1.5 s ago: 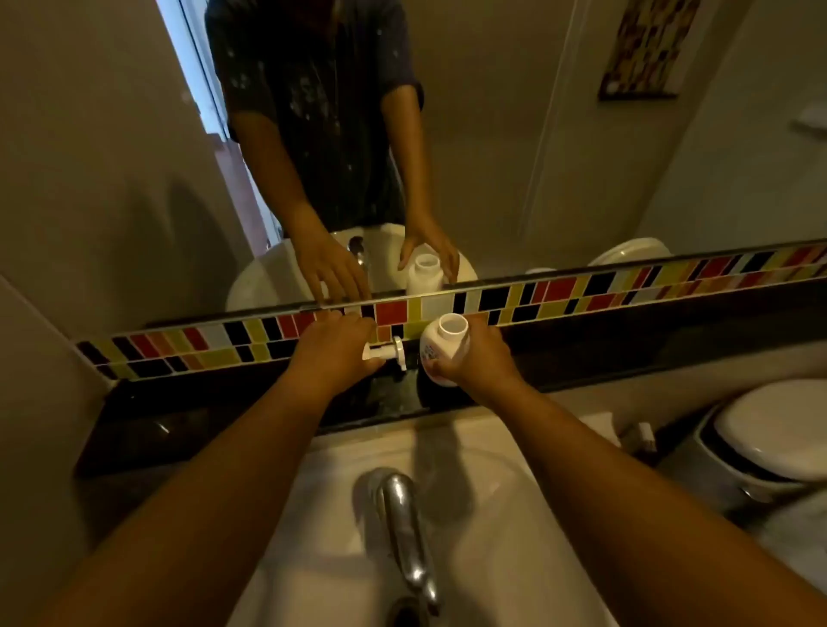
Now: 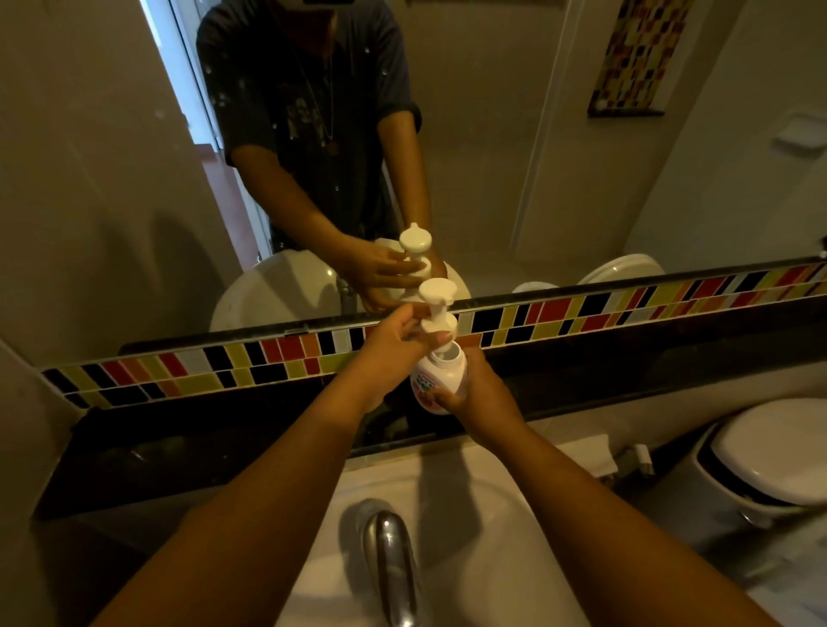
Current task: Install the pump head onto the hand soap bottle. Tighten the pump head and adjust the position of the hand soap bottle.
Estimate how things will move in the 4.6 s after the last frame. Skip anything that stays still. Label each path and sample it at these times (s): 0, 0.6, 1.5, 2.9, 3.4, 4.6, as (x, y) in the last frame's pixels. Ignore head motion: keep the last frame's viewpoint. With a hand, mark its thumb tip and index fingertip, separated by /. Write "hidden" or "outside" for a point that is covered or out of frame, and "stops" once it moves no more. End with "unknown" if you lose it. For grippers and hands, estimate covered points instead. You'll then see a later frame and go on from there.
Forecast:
white soap pump head: (438, 308) (450, 332) (449, 335) (446, 335) (443, 336) (436, 338)
left hand: (449, 332)/(439, 303) (453, 357)/(446, 315) (432, 352)/(438, 334) (464, 364)/(442, 323) (458, 365)/(441, 329) (431, 393)/(423, 356)
right hand: (423, 384)/(447, 348) (426, 382)/(450, 352) (429, 388)/(450, 347) (430, 388)/(450, 349) (427, 391)/(446, 354) (427, 339)/(436, 308)

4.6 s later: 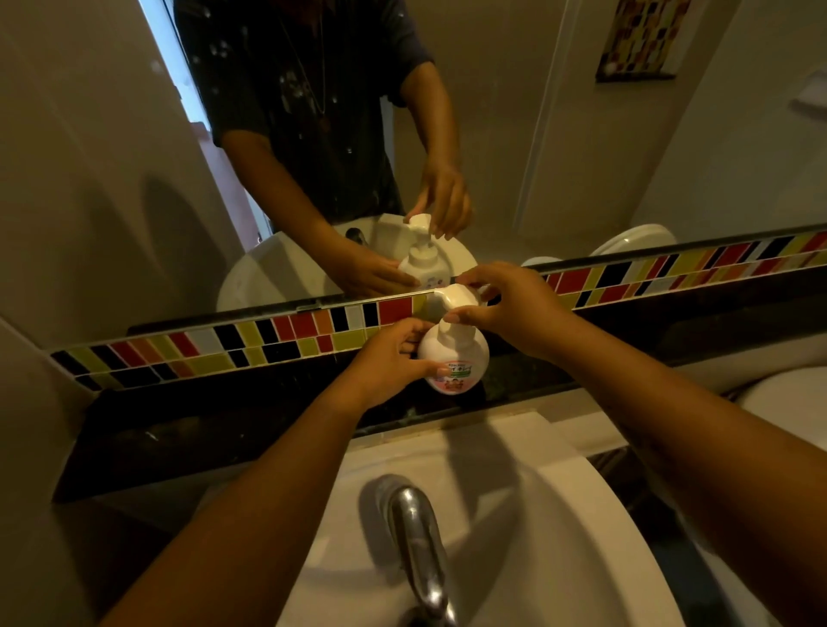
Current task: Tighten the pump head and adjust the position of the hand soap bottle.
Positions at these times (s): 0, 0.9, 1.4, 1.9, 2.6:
white soap pump head: (456, 310) (456, 306) (458, 311) (459, 310) (408, 309)
white hand soap bottle with pink label: (454, 358) (448, 359) (453, 356) (454, 357) (408, 359)
left hand: (449, 368)/(440, 330) (446, 366)/(438, 324) (449, 367)/(440, 329) (448, 367)/(439, 330) (402, 371)/(391, 330)
right hand: (447, 311)/(455, 279) (434, 304)/(463, 280) (456, 323)/(452, 271) (457, 313)/(460, 272) (419, 367)/(418, 325)

